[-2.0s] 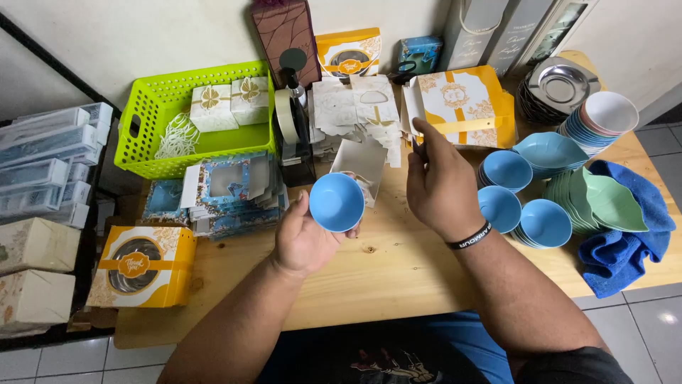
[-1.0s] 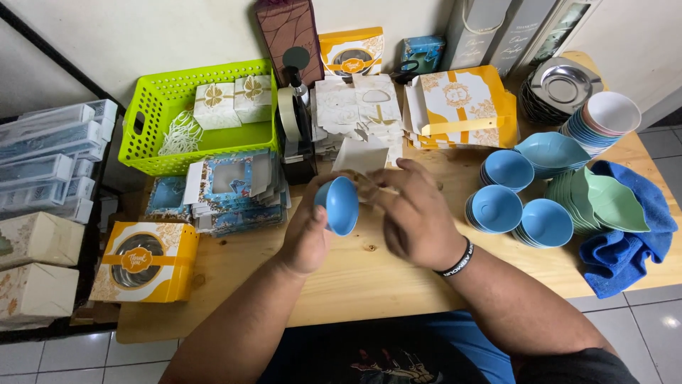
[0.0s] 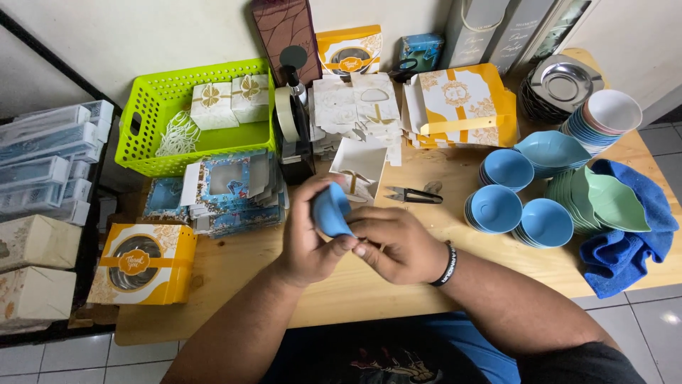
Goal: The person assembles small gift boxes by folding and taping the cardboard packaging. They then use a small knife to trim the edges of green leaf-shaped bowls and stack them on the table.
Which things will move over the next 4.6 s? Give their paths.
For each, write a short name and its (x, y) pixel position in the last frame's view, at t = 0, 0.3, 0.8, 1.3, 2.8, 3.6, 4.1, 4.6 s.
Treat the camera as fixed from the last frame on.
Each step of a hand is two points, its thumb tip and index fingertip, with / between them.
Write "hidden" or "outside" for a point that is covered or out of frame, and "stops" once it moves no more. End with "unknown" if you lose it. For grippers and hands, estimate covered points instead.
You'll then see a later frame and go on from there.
small blue bowl: (331, 210) (333, 203) (390, 144) (432, 207) (425, 224) (420, 213) (351, 229) (352, 230)
white gift box with gold bow: (358, 169) (358, 169) (358, 169) (357, 186) (373, 256) (366, 227) (358, 228) (365, 229)
left hand: (355, 242)/(327, 179) (355, 232)/(318, 174) (348, 206)/(338, 165) (341, 205)/(337, 197) (358, 291)/(349, 216) (374, 263)/(339, 191) (374, 270)/(338, 192) (381, 263)/(338, 191)
right hand: (352, 242)/(340, 240) (356, 235)/(344, 206) (391, 171)/(396, 167) (439, 229)/(436, 230) (436, 241)/(426, 242) (432, 236)/(431, 240) (365, 233)/(383, 248) (372, 226)/(386, 237)

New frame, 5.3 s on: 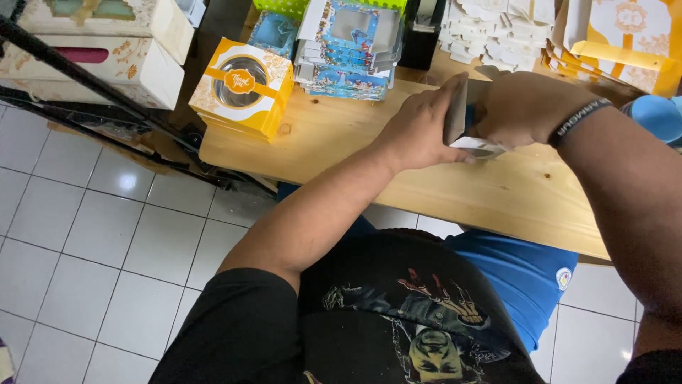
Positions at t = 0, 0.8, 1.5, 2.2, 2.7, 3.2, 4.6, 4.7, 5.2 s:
small blue bowl: (471, 115) (476, 117) (480, 119) (491, 109) hidden hidden hidden hidden hidden
white gift box with gold bow: (467, 119) (471, 119) (475, 122) (493, 110) (480, 105) (465, 100) (471, 111) stops
left hand: (473, 166)/(465, 74) (474, 168)/(465, 75) (464, 168)/(468, 82) (460, 148)/(467, 79) (452, 150)/(466, 99) (440, 120)/(430, 84) (462, 114)/(470, 92) (464, 119)/(472, 95) (465, 127)/(458, 106)
right hand: (481, 131)/(506, 143) (466, 130)/(473, 140) (492, 111)/(483, 101) (533, 92)/(535, 87) (504, 149)/(491, 106) (499, 124)/(488, 101) (482, 113)/(483, 104) (481, 114)/(483, 106) (501, 115)/(488, 101)

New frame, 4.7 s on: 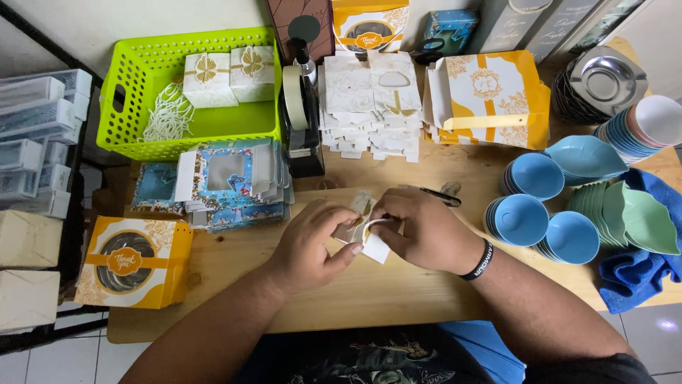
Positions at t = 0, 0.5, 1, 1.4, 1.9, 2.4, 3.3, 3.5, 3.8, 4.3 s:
left hand: (359, 243)/(358, 217) (365, 244)/(352, 225) (364, 243)/(359, 226) (365, 245)/(364, 238) (372, 236)/(374, 227) (361, 231)/(364, 224) (360, 225)/(358, 212) (359, 227)/(358, 217) (359, 233)/(369, 219) (363, 250)/(367, 227)
right hand: (375, 228)/(375, 219) (390, 233)/(375, 222) (396, 233)/(379, 220) (391, 233)/(384, 231) (387, 240)/(379, 228) (382, 237)/(381, 234) (386, 242)/(381, 246) (386, 246)/(378, 248) (371, 253)/(375, 242) (375, 251)/(381, 224)

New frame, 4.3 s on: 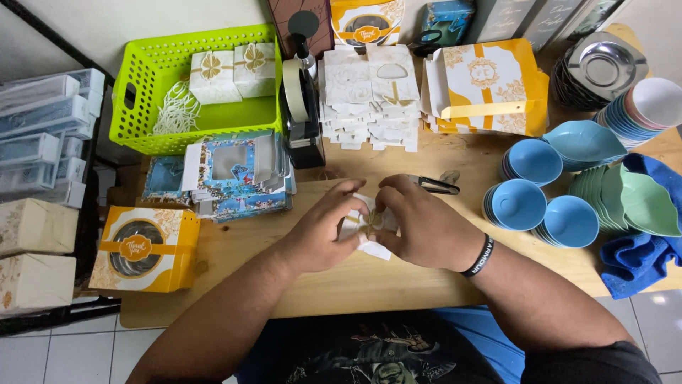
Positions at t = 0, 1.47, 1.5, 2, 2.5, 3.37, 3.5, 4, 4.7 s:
small blue bowl: hidden (364, 209) (365, 211) (366, 203) (309, 164) (220, 105) (240, 119) hidden hidden
white gift box with gold bow: (370, 226) (363, 195) (363, 196) (359, 187) (360, 194) (210, 84) (231, 101) (252, 112) (256, 112)
left hand: (362, 235)/(365, 212) (356, 230)/(347, 183) (356, 229)/(346, 183) (358, 223)/(342, 178) (347, 231)/(340, 198) (205, 118)/(187, 89) (225, 118)/(212, 95) (242, 126)/(237, 107) (216, 142)/(197, 112)
right hand: (374, 236)/(379, 211) (366, 230)/(364, 182) (365, 232)/(365, 180) (376, 200)/(376, 169) (379, 220)/(374, 155) (391, 187)/(390, 148) (391, 186)/(388, 150) (391, 184)/(386, 152) (387, 179)/(379, 187)

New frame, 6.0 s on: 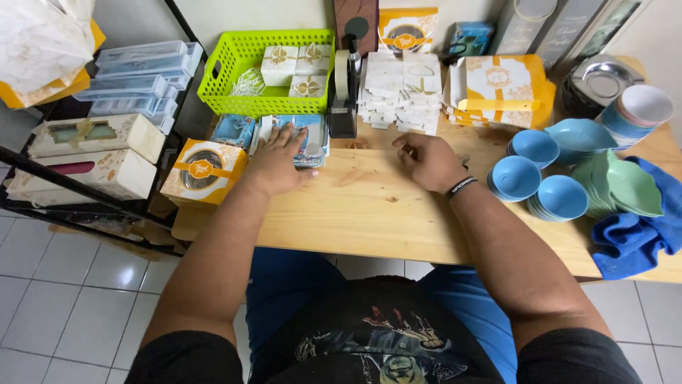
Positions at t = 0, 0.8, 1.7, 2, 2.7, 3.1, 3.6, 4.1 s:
blue patterned window box: (298, 135) (281, 87) (392, 149) (390, 150) (391, 133) (394, 138) stops
left hand: (319, 172)/(306, 129) (256, 103)/(259, 96) (376, 130)/(366, 148) (368, 124)/(356, 148) (383, 140)/(380, 129) (389, 153)/(376, 105) (376, 139)/(375, 106) (412, 191)/(375, 116)
right hand: (402, 156)/(397, 144) (403, 152)/(398, 140) (417, 144)/(412, 168) (416, 143)/(411, 168) (417, 128)/(408, 102) (405, 143)/(408, 110) (400, 150)/(393, 132) (407, 134)/(404, 107)

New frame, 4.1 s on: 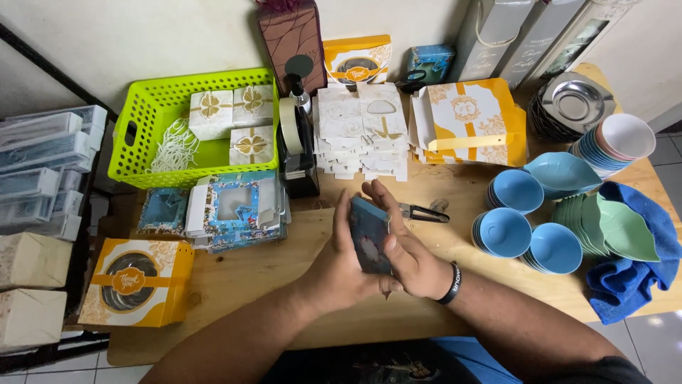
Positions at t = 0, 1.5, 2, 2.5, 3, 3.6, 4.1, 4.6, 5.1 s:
blue patterned window box: (371, 235) (362, 218) (363, 226) (359, 213) (370, 227) (362, 218) (356, 222) (363, 233) (366, 249)
left hand: (403, 287)/(343, 194) (349, 223)/(334, 184) (346, 223)/(348, 204) (374, 247)/(333, 183) (373, 255)/(362, 193) (376, 251)/(338, 182) (373, 250)/(328, 181) (365, 235)/(343, 193) (354, 218)/(355, 211)
right hand: (390, 233)/(377, 181) (380, 221)/(377, 192) (372, 226)/(374, 207) (366, 245)/(376, 191) (385, 214)/(379, 198) (379, 222)/(366, 192) (379, 224)/(361, 194) (379, 224)/(368, 184) (373, 232)/(357, 194)

